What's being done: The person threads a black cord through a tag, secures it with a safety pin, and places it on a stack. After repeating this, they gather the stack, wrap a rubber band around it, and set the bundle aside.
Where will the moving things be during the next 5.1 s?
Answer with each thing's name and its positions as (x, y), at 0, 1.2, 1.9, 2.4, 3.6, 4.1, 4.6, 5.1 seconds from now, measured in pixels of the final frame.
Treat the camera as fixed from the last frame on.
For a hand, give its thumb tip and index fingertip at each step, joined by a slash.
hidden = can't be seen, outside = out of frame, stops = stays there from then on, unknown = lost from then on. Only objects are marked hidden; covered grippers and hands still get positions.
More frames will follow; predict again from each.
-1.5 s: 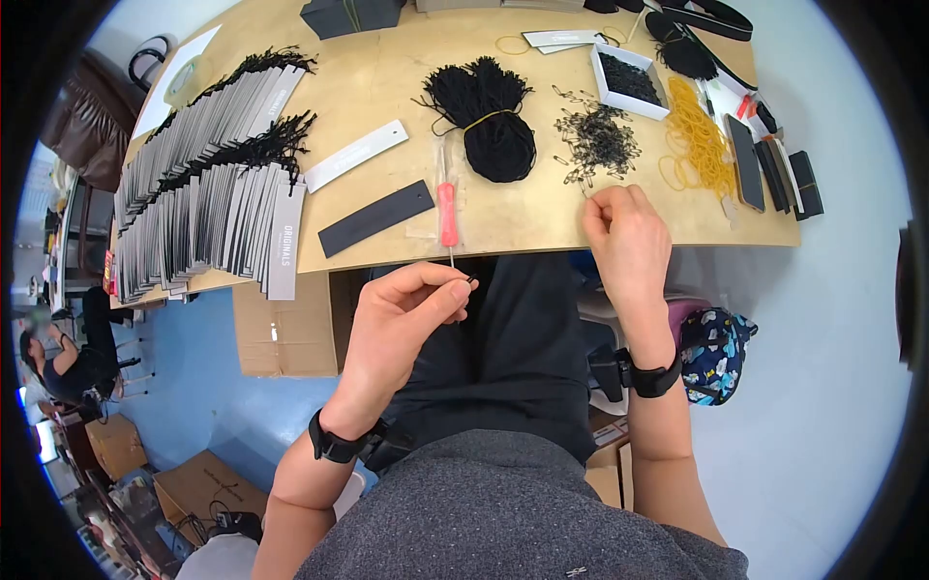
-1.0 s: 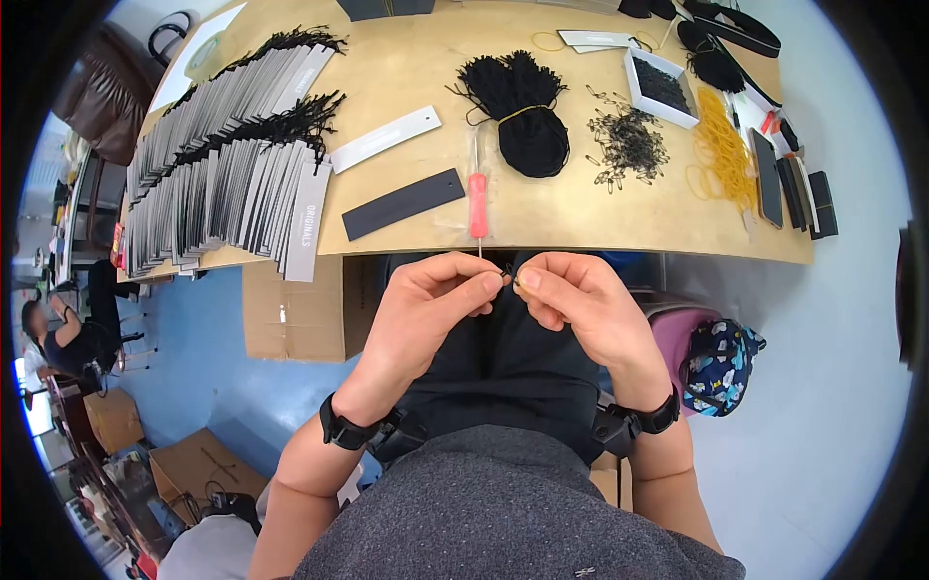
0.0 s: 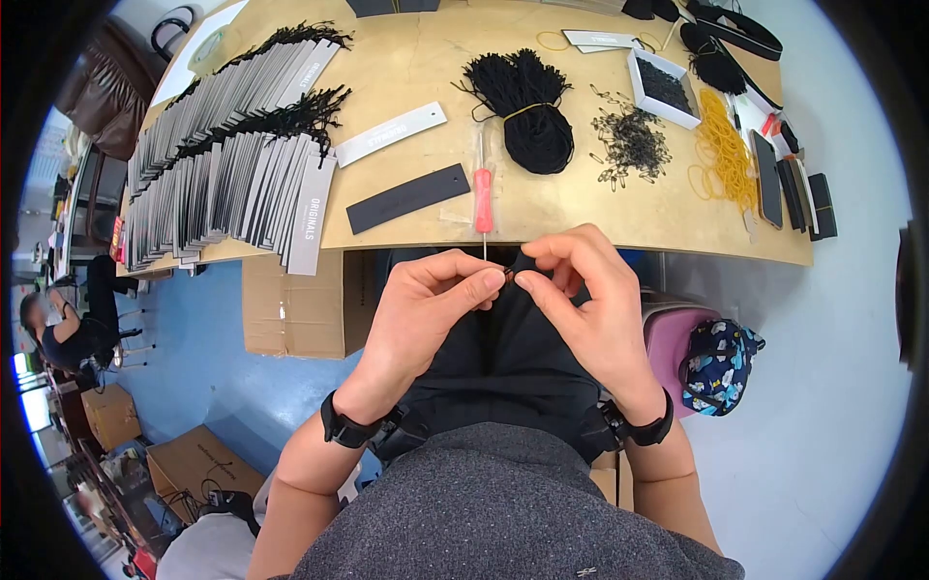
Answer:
grey paper tag: (390, 135) (390, 135) (390, 135) (390, 135) (390, 135) (390, 135) (390, 135) (405, 100)
black cord loop: (508, 274) (499, 283) (492, 293) (491, 284) (509, 289) (511, 281) (495, 278) (502, 281)
small black safety pin: (512, 275) (504, 282) hidden hidden hidden (478, 301) hidden hidden
left hand: (495, 277)/(502, 275) (483, 285)/(492, 279) (489, 300)/(496, 298) (481, 285)/(483, 283) (482, 297)/(497, 287) (438, 286)/(443, 281) (450, 239)/(447, 232) (417, 113)/(403, 91)
right hand: (522, 279)/(535, 262) (525, 288)/(517, 265) (513, 309)/(512, 295) (507, 296)/(512, 282) (523, 300)/(534, 280) (590, 287)/(596, 273) (517, 282)/(517, 289) (528, 297)/(533, 303)

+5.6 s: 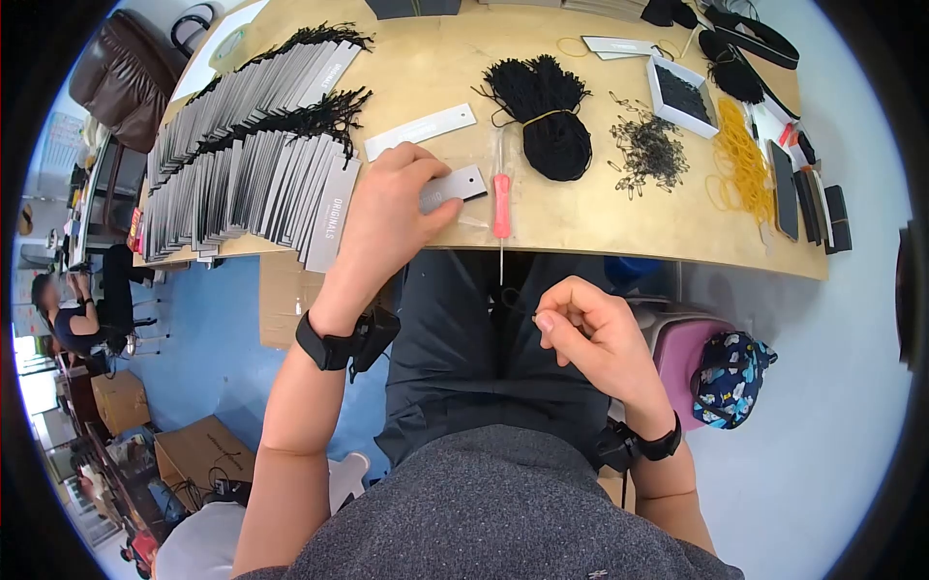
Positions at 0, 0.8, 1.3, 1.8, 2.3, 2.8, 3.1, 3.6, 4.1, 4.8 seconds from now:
grey paper tag: (440, 190) (464, 293) (470, 276) (460, 321) (457, 327) (456, 318) (444, 333) (341, 177) (337, 198) (335, 209)
black cord loop: (512, 297) (526, 319) (503, 278) (493, 315) (497, 320) (481, 331) (535, 298) (354, 102) (353, 132) (353, 132)
left hand: (448, 199)/(440, 171) (475, 308)/(478, 270) (487, 288)/(487, 263) (466, 331)/(480, 309) (463, 338)/(477, 320) (467, 328)/(481, 309) (457, 334)/(476, 299) (331, 180)/(328, 131) (332, 200)/(326, 155) (513, 216)/(546, 223)
right hand: (540, 317)/(542, 321) (545, 325)/(548, 328) (525, 293)/(529, 294) (535, 299)/(525, 279) (543, 283)/(529, 335) (477, 353)/(483, 336) (598, 278)/(594, 286) (541, 117)/(518, 85) (565, 179)/(573, 170) (509, 312)/(525, 301)

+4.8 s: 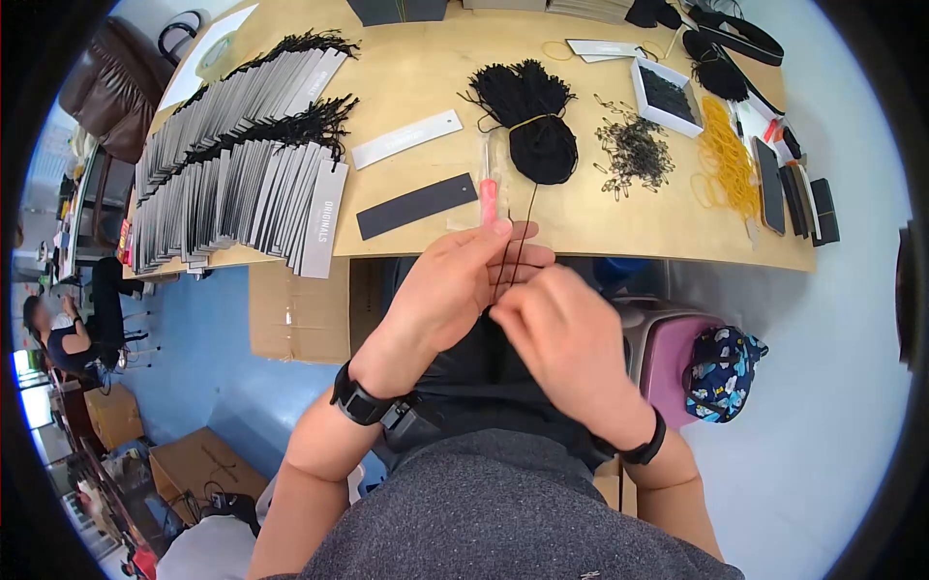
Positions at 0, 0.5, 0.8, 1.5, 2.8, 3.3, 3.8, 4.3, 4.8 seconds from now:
black cord loop: (515, 249) (507, 267) (507, 304) (492, 305) (504, 266) (504, 276) (507, 284) (504, 286) (505, 307)
left hand: (502, 221)/(534, 227) (495, 279)/(517, 290) (481, 314)/(505, 326) (489, 286)/(504, 280) (497, 268)/(502, 264) (493, 279)/(503, 274) (496, 288)/(505, 285) (494, 291)/(495, 289) (498, 307)/(501, 312)
right hand: (499, 316)/(516, 305) (560, 265)/(561, 248) (526, 269)/(509, 263) (500, 306)/(505, 287) (623, 212)/(625, 210) (526, 267)/(517, 286) (521, 281)/(515, 298) (517, 303)/(521, 286) (524, 314)/(531, 299)

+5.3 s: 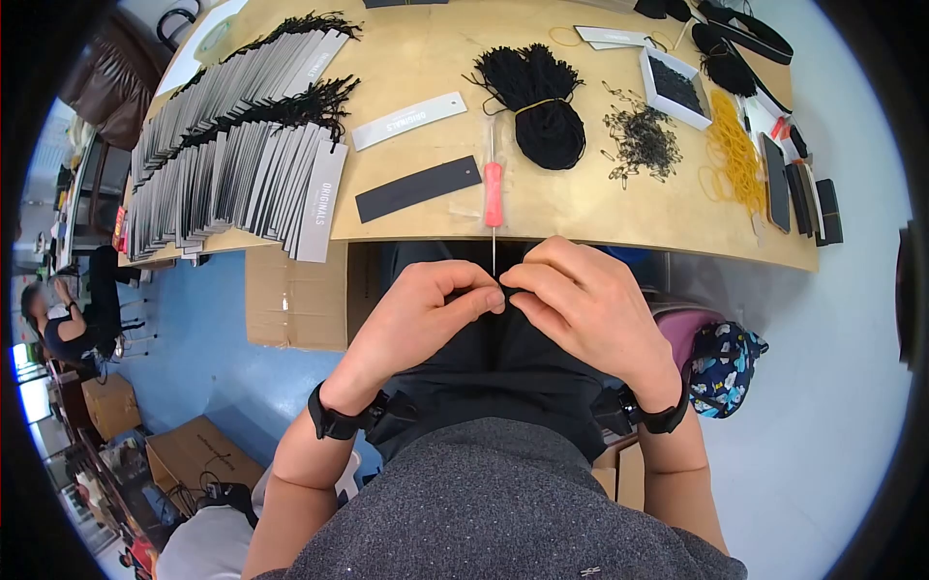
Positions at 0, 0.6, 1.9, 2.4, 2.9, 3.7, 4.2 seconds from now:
black cord loop: (504, 289) (503, 284) (499, 298) (496, 279) (498, 276) (528, 286) (518, 251)
left hand: (495, 293)/(494, 302) (491, 289)/(496, 281) (491, 292)/(499, 289) (487, 285)/(489, 276) (488, 281)/(491, 273) (454, 288)/(461, 276) (494, 217)/(495, 189)
right hand: (522, 303)/(526, 285) (525, 302)/(535, 289) (517, 300)/(514, 279) (512, 286)/(509, 272) (510, 288)/(518, 275) (595, 305)/(590, 285) (535, 268)/(530, 274)

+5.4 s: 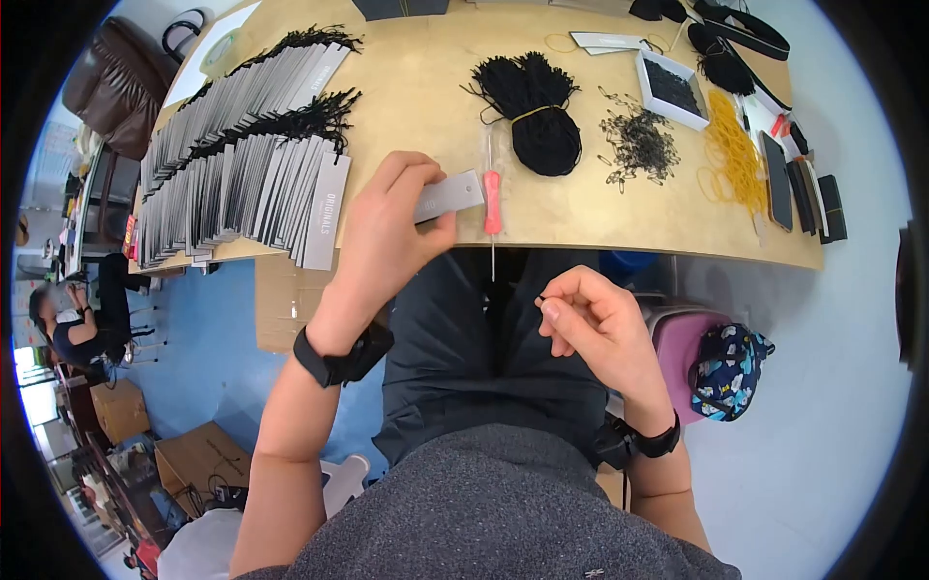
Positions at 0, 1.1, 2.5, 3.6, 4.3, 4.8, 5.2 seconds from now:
grey paper tag: (434, 200) (470, 282) (451, 326) (447, 315) (340, 190) (342, 191) (349, 190)
black cord loop: (520, 294) (499, 299) (483, 323) (539, 272) (353, 131) (358, 132) (366, 131)
left hand: (441, 217)/(438, 179) (483, 295)/(491, 280) (461, 329)/(474, 315) (436, 330)/(464, 280) (320, 202)/(314, 157) (334, 222)/(310, 182) (332, 219)/(324, 174)

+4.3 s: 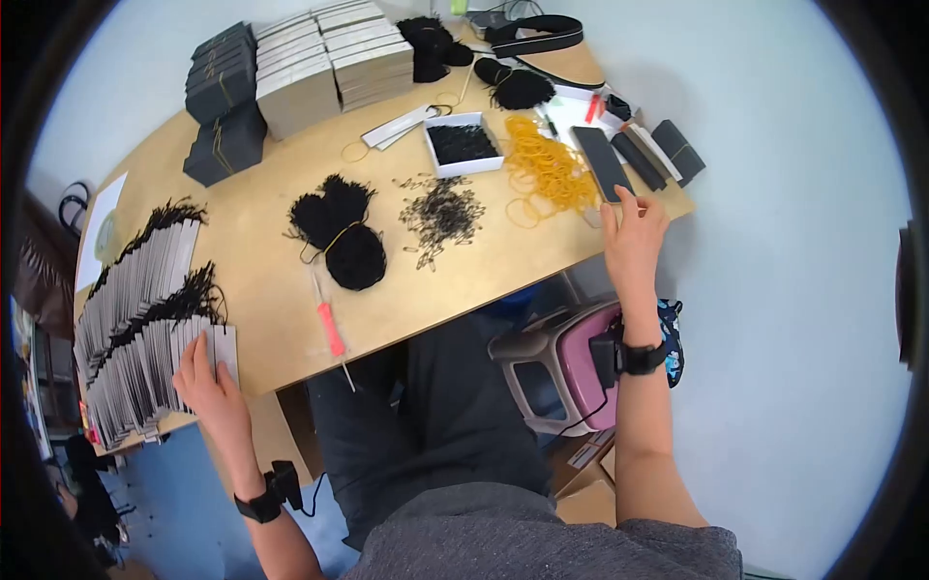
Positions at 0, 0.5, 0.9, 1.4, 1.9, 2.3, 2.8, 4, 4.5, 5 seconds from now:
black cord loop: (219, 303) (224, 301) (229, 299) (229, 299) (222, 297) (202, 293) (202, 293) hidden hidden hidden
stack of corded grey tags: (193, 352) (193, 352) (193, 352) (193, 352) (193, 352) (193, 352) (190, 354) (199, 372) (218, 369) (216, 366)
left hand: (216, 369)/(198, 335) (233, 380)/(204, 354) (230, 379)/(211, 346) (233, 388)/(204, 359) (233, 388)/(202, 362) (243, 388)/(172, 370) (222, 379)/(167, 354) (188, 381)/(158, 358) (196, 379)/(180, 357) (209, 376)/(189, 361)
right hand: (600, 209)/(614, 192) (529, 259)/(539, 235) (370, 404)/(367, 386) (318, 372)/(292, 351) (242, 275)/(215, 279) (251, 316)/(230, 307) (253, 338)/(236, 328) (223, 350)/(190, 353) (250, 351)/(208, 348) (248, 346)/(205, 347)

